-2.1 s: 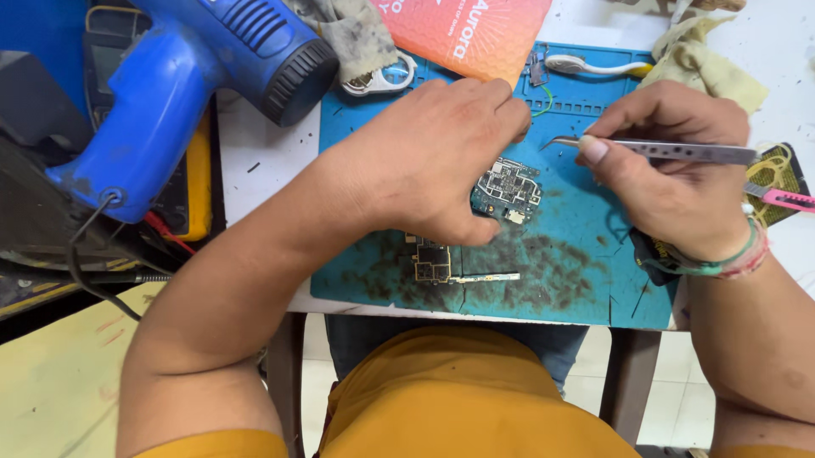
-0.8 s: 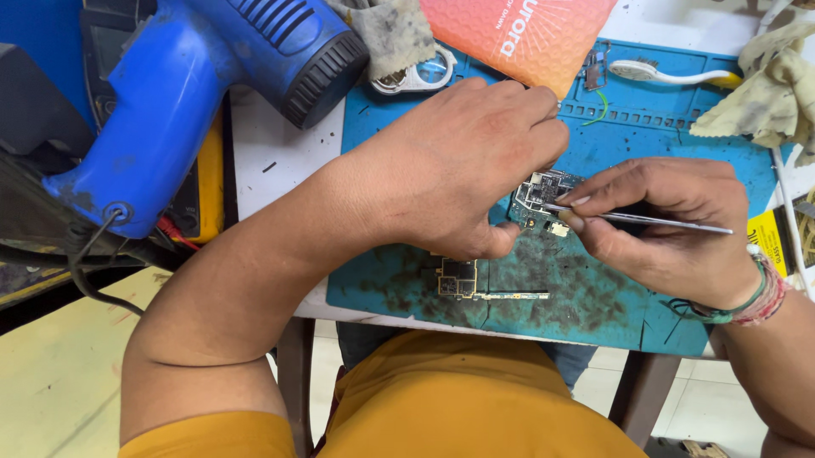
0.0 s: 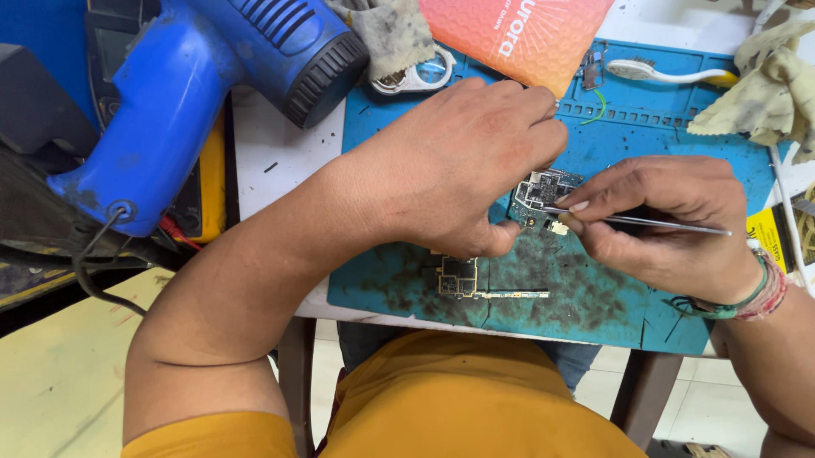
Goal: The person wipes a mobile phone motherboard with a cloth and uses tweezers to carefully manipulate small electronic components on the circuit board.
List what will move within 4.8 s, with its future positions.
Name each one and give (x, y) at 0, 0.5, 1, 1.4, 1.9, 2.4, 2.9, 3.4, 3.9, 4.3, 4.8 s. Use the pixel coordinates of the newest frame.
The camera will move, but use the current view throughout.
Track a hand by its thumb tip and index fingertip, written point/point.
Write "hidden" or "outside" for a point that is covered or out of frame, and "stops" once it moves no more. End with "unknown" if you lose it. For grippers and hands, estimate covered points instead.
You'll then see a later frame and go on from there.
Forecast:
metal tweezers: (639, 221) (641, 217) (639, 213) (638, 211) (634, 216) (634, 212) (637, 206) (656, 196) (676, 178) (725, 152) (762, 150)
phone motherboard with silver shield frames: (546, 198) (546, 199) (547, 199) (548, 200) (547, 199) (547, 198) (547, 199) (548, 198) (567, 207) stops
small wooden stick: hidden hidden hidden hidden hidden hidden hidden hidden hidden (609, 175) (593, 147)
right hand: (581, 221)/(586, 213) (581, 218)/(587, 210) (582, 213)/(585, 204) (583, 214)/(585, 202) (581, 214)/(585, 207) (580, 216)/(585, 207) (582, 214)/(584, 202) (590, 196)/(600, 187) (617, 175)/(618, 168) (689, 143)/(678, 129) (709, 142)/(717, 132)

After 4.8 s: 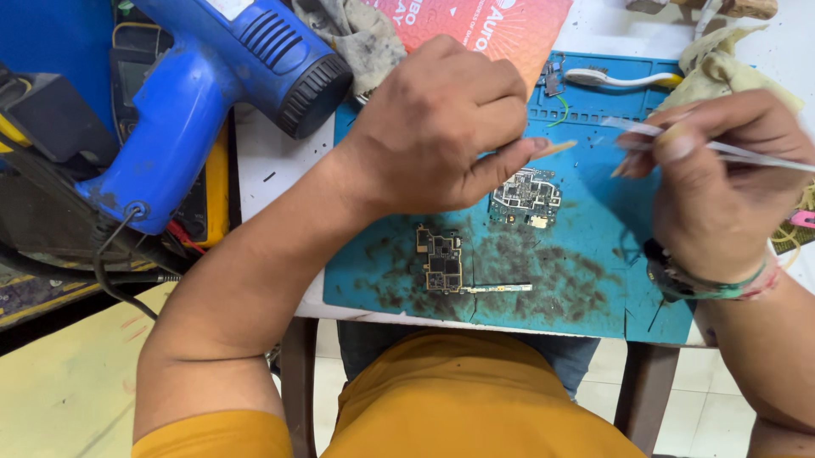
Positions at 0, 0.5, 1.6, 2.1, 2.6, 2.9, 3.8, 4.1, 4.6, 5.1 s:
metal tweezers: (708, 145) (633, 180) (681, 151) (680, 149) (649, 171) (625, 190) (612, 191) stops
phone motherboard with silver shield frames: (525, 196) (525, 196) (528, 191) (512, 190) (503, 196) stops
left hand: (530, 158)/(498, 140) (481, 225)/(510, 159) (508, 230)/(506, 157) (496, 231)/(507, 157) (486, 224)/(501, 149) (481, 224)/(504, 160) stops
right hand: (660, 140)/(669, 132) (578, 154)/(587, 139) (637, 125)/(658, 102) (624, 134)/(648, 106) (592, 172)/(589, 166) (572, 192)/(576, 188) (562, 195)/(565, 192) stops

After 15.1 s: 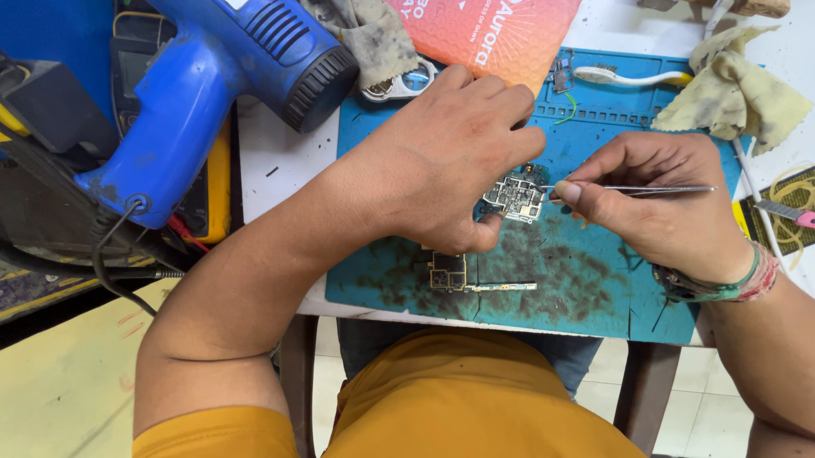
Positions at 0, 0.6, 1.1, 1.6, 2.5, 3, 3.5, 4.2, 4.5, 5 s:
right hand: (573, 193)/(576, 190) (571, 195)/(576, 191) (573, 194)/(578, 191) (575, 193)/(580, 191) (575, 193)/(581, 192) (584, 178)/(584, 168) (578, 193)/(571, 172) stops

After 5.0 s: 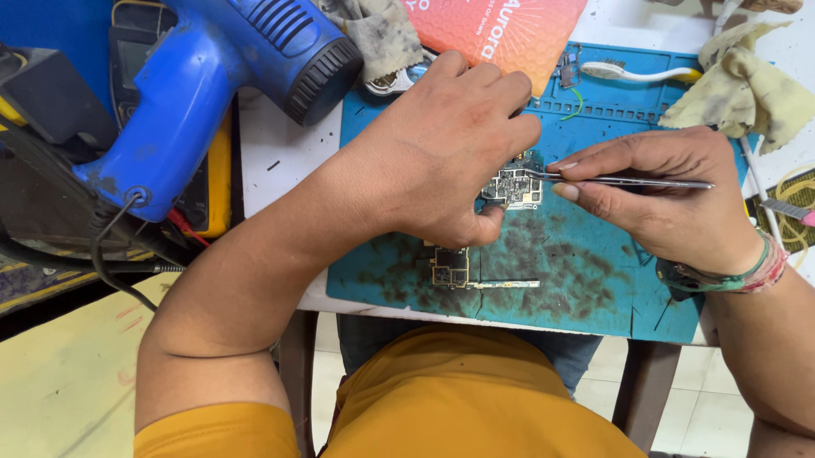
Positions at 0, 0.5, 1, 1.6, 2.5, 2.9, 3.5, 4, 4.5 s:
metal tweezers: (620, 181) (620, 178) (631, 170) (648, 162) (623, 179) stops
left hand: (493, 212)/(503, 151) (493, 213)/(504, 151) (492, 214)/(508, 151) (513, 214)/(521, 147) (497, 207)/(511, 160) stops
right hand: (583, 192)/(574, 174) (580, 190)/(572, 171) (584, 181)/(576, 164) (597, 166)/(597, 154) (576, 185)/(574, 170) stops

